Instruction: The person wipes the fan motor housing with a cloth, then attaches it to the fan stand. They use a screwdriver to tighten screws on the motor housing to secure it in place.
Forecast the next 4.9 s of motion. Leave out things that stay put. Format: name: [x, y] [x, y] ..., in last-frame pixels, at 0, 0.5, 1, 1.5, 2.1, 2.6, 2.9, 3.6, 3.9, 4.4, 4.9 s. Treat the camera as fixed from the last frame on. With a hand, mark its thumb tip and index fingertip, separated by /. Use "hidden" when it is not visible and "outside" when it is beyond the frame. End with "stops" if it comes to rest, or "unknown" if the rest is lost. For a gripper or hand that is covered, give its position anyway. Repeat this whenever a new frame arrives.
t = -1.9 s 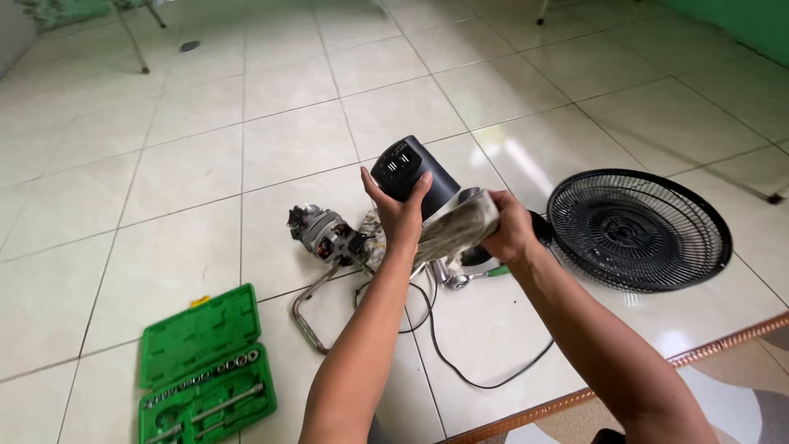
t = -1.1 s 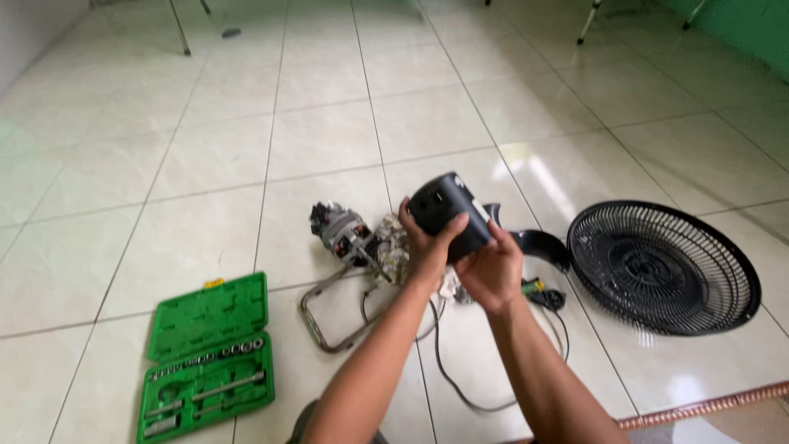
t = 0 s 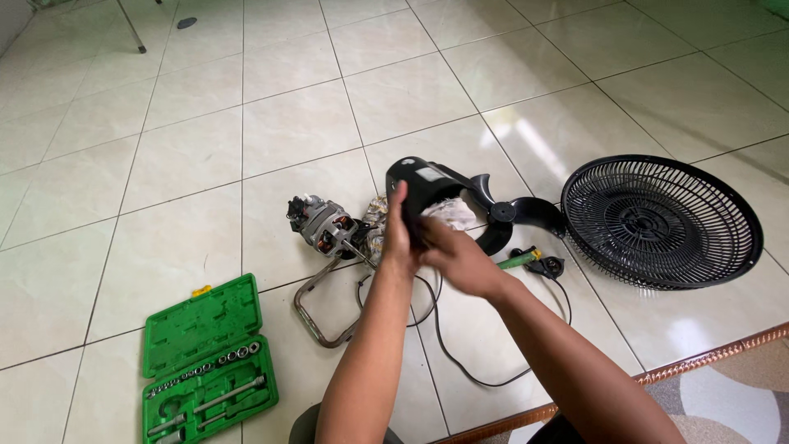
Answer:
black plastic motor housing: [425, 197] [437, 205] [435, 206] [425, 204] [420, 206] [424, 209] [438, 215] [433, 212] [435, 213] [420, 203] [424, 199]
patterned beige cloth: [444, 220] [457, 231] [457, 222] [458, 196] [505, 198] [469, 214] [394, 229] [467, 211] [466, 216] [459, 257] [462, 217]
left hand: [401, 184]/[435, 188] [414, 192]/[423, 195] [404, 202]/[441, 207] [396, 200]/[431, 199] [389, 196]/[399, 199] [383, 205]/[425, 188] [406, 208]/[439, 201] [398, 206]/[441, 200] [402, 205]/[440, 204] [406, 201]/[390, 213] [455, 205]/[391, 197]
right hand: [420, 258]/[411, 222] [439, 263]/[430, 248] [421, 254]/[421, 233] [446, 225]/[443, 205] [579, 168]/[562, 161] [482, 178]/[477, 180] [445, 207]/[438, 196] [442, 237]/[444, 231] [438, 245]/[423, 215] [470, 223]/[462, 205] [470, 199]/[468, 167]

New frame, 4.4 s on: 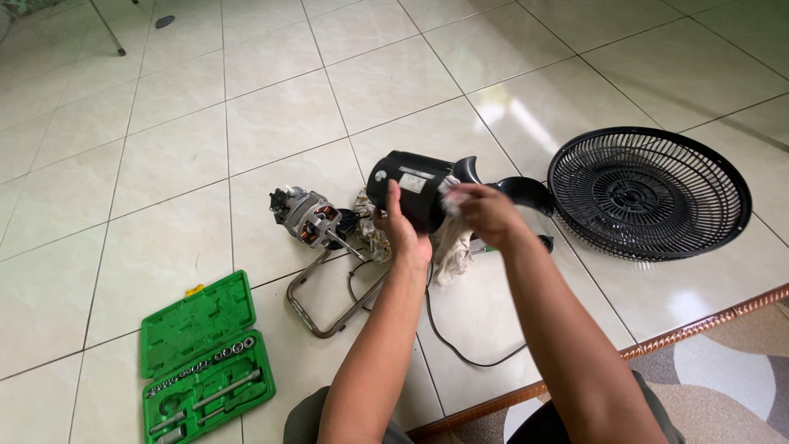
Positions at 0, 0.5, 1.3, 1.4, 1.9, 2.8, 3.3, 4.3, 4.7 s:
black plastic motor housing: [409, 189] [412, 183] [432, 183] [431, 183] [439, 187] [437, 177] [418, 172] stops
patterned beige cloth: [452, 241] [451, 199] [380, 216] [378, 217] [379, 212] [463, 223] [456, 221] stops
left hand: [394, 186]/[382, 200] [442, 188]/[379, 184] [452, 201]/[403, 159] [446, 202]/[406, 161] [452, 207]/[411, 163] [447, 210]/[414, 168] [429, 201]/[414, 166] [415, 213]/[422, 161] [418, 207]/[422, 161]
right hand: [461, 207]/[453, 189] [458, 181]/[455, 149] [448, 179]/[456, 176] [437, 187]/[440, 183] [472, 165]/[476, 165] [474, 159]/[472, 156] [460, 177]/[458, 174] stops

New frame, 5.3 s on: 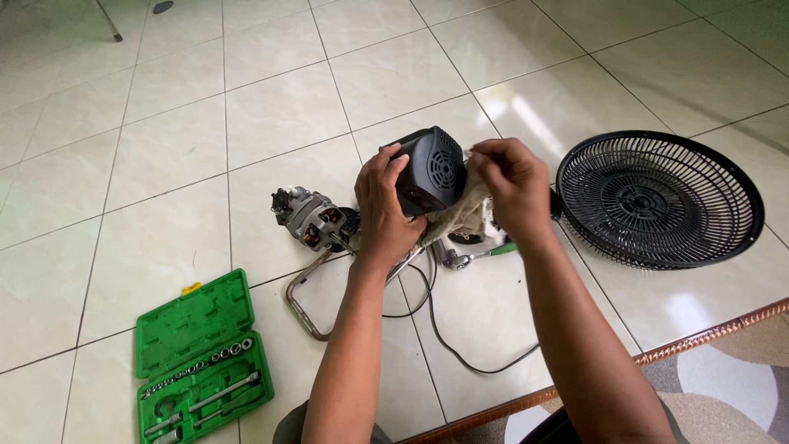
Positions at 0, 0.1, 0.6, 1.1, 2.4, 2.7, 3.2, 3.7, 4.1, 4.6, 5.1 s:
black plastic motor housing: [424, 170] [423, 170] [441, 193] [429, 189] [411, 185] [411, 194] [410, 194] [419, 193] [421, 185] [417, 181] [448, 205]
patterned beige cloth: [464, 212] [452, 222] [474, 220] [474, 219] [468, 185] [430, 208] [435, 210] [476, 189] [444, 216] [444, 215] [408, 212]
left hand: [431, 211]/[406, 155] [441, 213]/[405, 155] [452, 223]/[445, 178] [438, 204]/[380, 156] [383, 182]/[420, 170] [377, 194]/[407, 180] [375, 191]/[415, 182] [366, 187]/[413, 171] [386, 198]/[418, 184] [376, 193]/[413, 202] [409, 203]/[437, 204]
right hand: [475, 158]/[472, 151] [460, 172]/[456, 166] [475, 164]/[476, 162] [476, 165]/[466, 155] [487, 156]/[484, 150] [430, 188]/[432, 194] [438, 196]/[431, 191] [491, 155]/[496, 152] [407, 200]/[415, 182] [409, 213]/[416, 186] [442, 189]/[430, 196]

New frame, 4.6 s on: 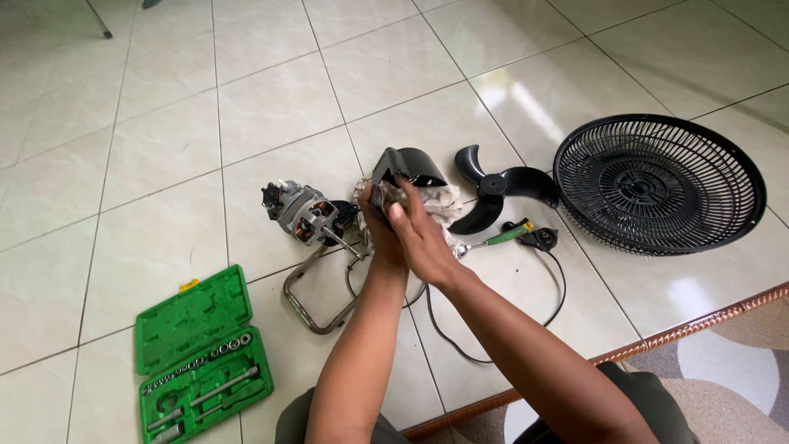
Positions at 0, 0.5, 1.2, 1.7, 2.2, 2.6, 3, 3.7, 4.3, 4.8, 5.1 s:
black plastic motor housing: [407, 176] [440, 200] [440, 200] [408, 199] [414, 189] [402, 193] [412, 190] [398, 181] [385, 174] [236, 136] [164, 204]
patterned beige cloth: [434, 210] [399, 207] [395, 209] [428, 220] [431, 256] [455, 223] [442, 240] [435, 238] [419, 252] [415, 225] [401, 225]
left hand: [367, 190]/[404, 197] [401, 199]/[429, 199] [417, 201]/[446, 195] [377, 189]/[415, 181] [385, 176]/[414, 178] [358, 185]/[400, 168] [365, 180]/[409, 166] [351, 175]/[387, 158] [346, 172]/[391, 159] [198, 148]/[224, 127] [141, 190]/[138, 197]
right hand: [398, 208]/[406, 181] [432, 183]/[422, 191] [507, 165]/[462, 169] [449, 194]/[440, 185] [416, 237]/[407, 226] [476, 193]/[469, 177] [472, 170]/[447, 156] [453, 173]/[449, 151] [409, 217]/[397, 196] [430, 179]/[446, 164] [324, 230]/[349, 185]

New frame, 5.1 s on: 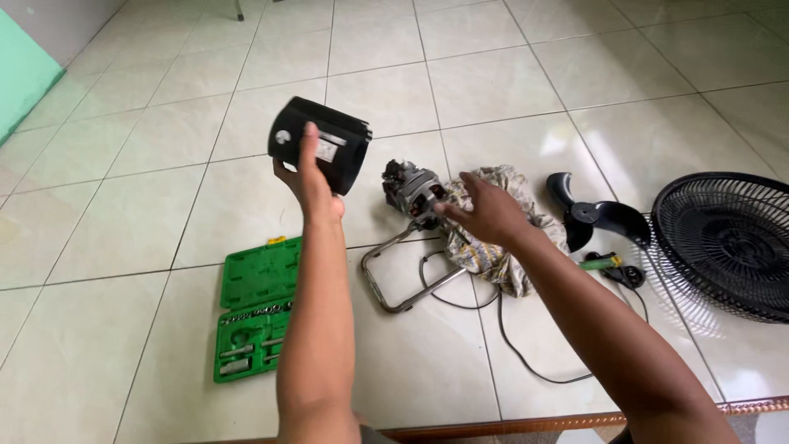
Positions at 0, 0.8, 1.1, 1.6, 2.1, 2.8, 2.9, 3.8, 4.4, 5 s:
black plastic motor housing: [320, 144] [357, 175] [356, 180] [382, 172] [366, 200] [381, 223] stops
fan motor on metal stand: [414, 192] [422, 189] [468, 195] [456, 194] [455, 195] [462, 195] [462, 195] [454, 192] [452, 185] [459, 183]
black vented motor front plate: hidden [398, 208] [398, 208] [398, 208] [398, 208] [399, 199] [404, 196] [409, 140] [489, 151] [525, 169]
left hand: [312, 127]/[291, 136] [349, 151]/[321, 178] [347, 154]/[321, 174] [374, 146]/[346, 169] [372, 179]/[326, 189] [433, 218]/[426, 206] [429, 205]/[429, 204] [420, 148]/[441, 149] [470, 170]/[457, 141] [483, 207]/[472, 156]
right hand: [440, 203]/[468, 168] [437, 225]/[453, 164] [487, 231]/[498, 163] [465, 228]/[483, 167] [509, 169]/[492, 182] [499, 176]/[483, 195] [500, 180]/[485, 193] [457, 166]/[454, 153] [510, 147]/[513, 143] [530, 179]/[530, 176]

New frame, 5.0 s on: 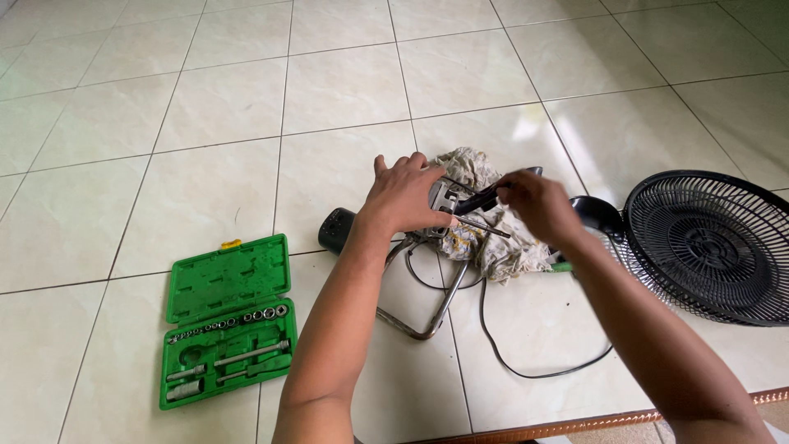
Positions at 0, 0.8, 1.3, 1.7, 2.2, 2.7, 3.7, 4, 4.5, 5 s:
patterned beige cloth: [496, 222] [496, 222] [496, 222] [498, 221] [488, 225] [471, 245] [459, 260] [466, 206] [523, 126] [561, 161]
fan motor on metal stand: [425, 203] [420, 203] [412, 203] [413, 202] [416, 204] [389, 199] [339, 234] [329, 232] [306, 228] [362, 239]
black vented motor front plate: [496, 192] [484, 174] [491, 177] [492, 169] [496, 167] [473, 168] [408, 212] [393, 200] [367, 182] [439, 218]
left hand: [451, 228]/[440, 170] [473, 226]/[473, 198] [466, 187]/[464, 180] [463, 182]/[463, 174] [463, 182]/[463, 172] [443, 179]/[436, 172] [399, 230]/[387, 224] [388, 218]/[378, 213] [360, 207]/[345, 204] [412, 224]/[408, 219]
right hand: [500, 195]/[499, 190] [497, 193]/[520, 172] [503, 183]/[497, 180] [462, 252]/[463, 226] [498, 208]/[492, 212] [484, 227]/[477, 220] [455, 188]/[452, 192] [504, 118]/[505, 120] [623, 59]/[613, 55] [519, 159]/[522, 129]

